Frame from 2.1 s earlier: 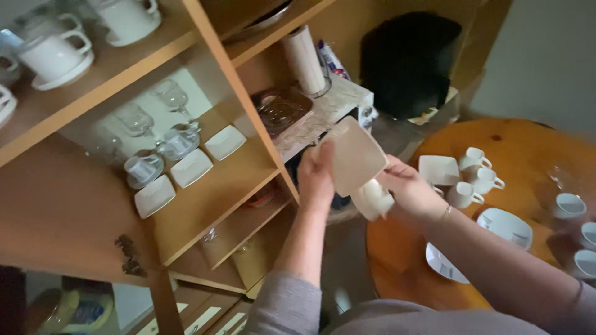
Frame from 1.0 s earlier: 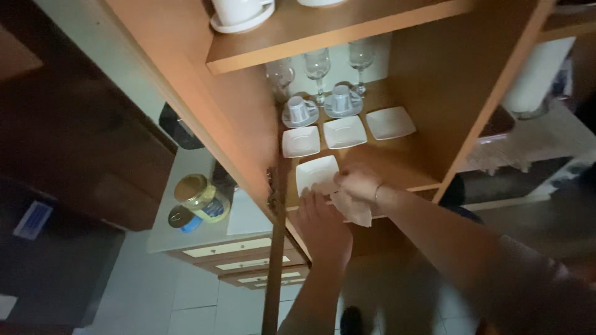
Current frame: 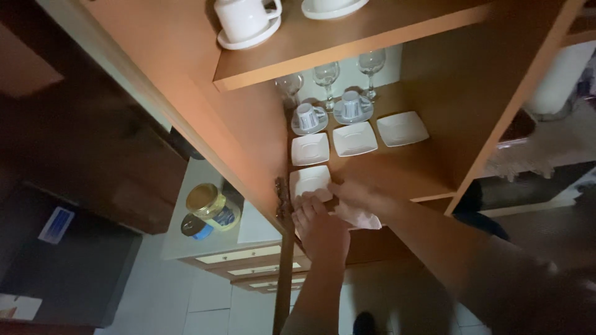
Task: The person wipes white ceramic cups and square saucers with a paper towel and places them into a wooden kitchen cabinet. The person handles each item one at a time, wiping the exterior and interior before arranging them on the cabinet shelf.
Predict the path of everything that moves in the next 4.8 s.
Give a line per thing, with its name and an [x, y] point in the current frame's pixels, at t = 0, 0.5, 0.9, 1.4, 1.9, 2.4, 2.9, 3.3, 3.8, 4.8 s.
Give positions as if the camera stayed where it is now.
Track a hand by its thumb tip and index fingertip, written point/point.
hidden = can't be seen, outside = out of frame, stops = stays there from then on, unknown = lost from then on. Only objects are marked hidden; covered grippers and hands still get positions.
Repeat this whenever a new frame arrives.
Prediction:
white square saucer: outside outside outside outside outside outside outside outside outside [579, 274]
crumpled white paper towel: [359, 216] [429, 239] outside outside outside outside outside outside outside outside
left hand: [338, 218]/[312, 196] [403, 227]/[384, 194] [514, 271]/[515, 234] [556, 296]/[568, 277] [553, 295]/[559, 284] [550, 298]/[557, 290] [557, 308]/[562, 301] outside/[592, 274] [573, 232]/outside [556, 222]/outside
right hand: [330, 188]/[334, 189] [410, 205]/[404, 204] [576, 262]/[579, 266] outside outside outside outside outside outside outside

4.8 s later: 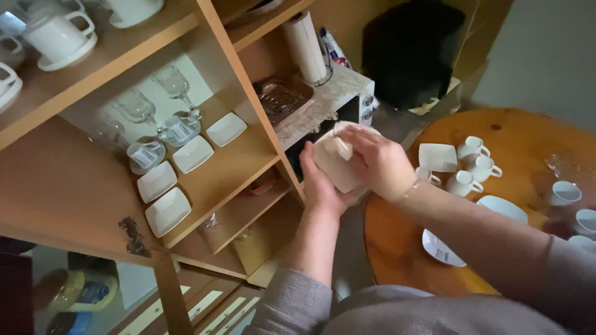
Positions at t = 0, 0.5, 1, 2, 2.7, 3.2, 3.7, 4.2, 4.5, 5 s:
white square saucer: [337, 162] [321, 158] [309, 161] [277, 147] [296, 162] [272, 138] [267, 153] [229, 178] [217, 174] [209, 178]
crumpled white paper towel: [343, 142] [340, 139] [321, 140] [287, 130] [266, 115] [293, 172] [297, 190] [276, 202] [262, 195] [242, 197]
left hand: [307, 138]/[338, 137] [285, 146]/[316, 139] [273, 141]/[301, 138] [283, 129]/[308, 143] [283, 132]/[305, 137] [280, 133]/[303, 132] [256, 130]/[270, 150] [212, 169]/[219, 191] [203, 182]/[196, 191] [228, 202]/[214, 186]
right hand: [351, 152]/[336, 138] [351, 154]/[329, 146] [325, 153]/[306, 140] [285, 142]/[292, 137] [282, 116]/[286, 111] [288, 153]/[295, 151] [279, 148]/[286, 152] [242, 179]/[251, 186] [237, 179]/[240, 177] [227, 182]/[225, 181]

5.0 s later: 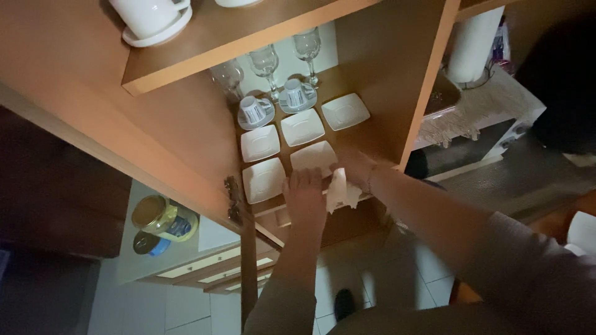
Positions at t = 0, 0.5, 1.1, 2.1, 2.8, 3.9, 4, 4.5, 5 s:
white square saucer: [583, 231] [583, 231] [583, 231] [576, 238] [566, 198] [516, 219] [524, 214] [521, 238] [521, 217]
crumpled white paper towel: [341, 192] [347, 195] [486, 244] [578, 277] outside [529, 187] [527, 194] [529, 177] [553, 182]
left hand: [322, 190]/[315, 169] [331, 189]/[316, 174] [387, 191]/[393, 177] [491, 222]/[500, 218] [531, 215]/[506, 205] [508, 185]/[549, 188] [494, 180]/[532, 182] [493, 186]/[553, 187] [493, 170]/[555, 181]
right hand: [331, 171]/[328, 168] [324, 169]/[340, 173] [456, 208]/[454, 207] outside outside [541, 217]/[531, 205] [527, 228]/[517, 214] [537, 211]/[541, 190] [545, 202]/[571, 195]

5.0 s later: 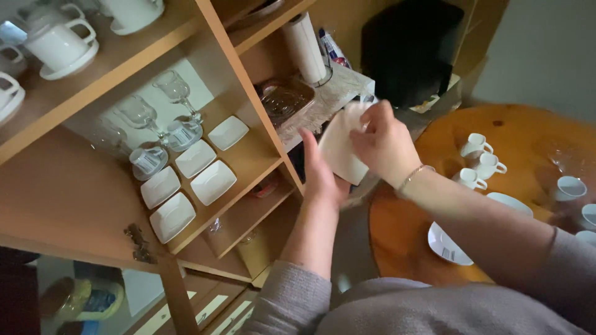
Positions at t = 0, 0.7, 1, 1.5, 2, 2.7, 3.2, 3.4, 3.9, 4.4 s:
white square saucer: [343, 156] [308, 144] [314, 151] [308, 140] [322, 121] [311, 156] [304, 174] [288, 172] [259, 186] [253, 163]
crumpled white paper towel: [349, 126] [324, 129] [324, 116] [348, 101] [335, 106] [312, 120] [280, 152] [286, 149] [285, 209] [288, 195]
left hand: [300, 131]/[346, 125] [282, 131]/[316, 122] [289, 125]/[319, 121] [282, 116]/[300, 121] [289, 116]/[308, 136] [281, 119]/[320, 106] [296, 141]/[319, 119] [268, 138]/[297, 120] [233, 158]/[255, 180] [264, 183]/[267, 189]
right hand: [352, 140]/[362, 130] [315, 163]/[314, 160] [327, 136]/[328, 129] [354, 122]/[352, 119] [334, 126]/[341, 123] [318, 131]/[313, 116] [285, 154]/[283, 146] [291, 153]/[300, 158] [280, 196]/[286, 197] [286, 203]/[268, 180]

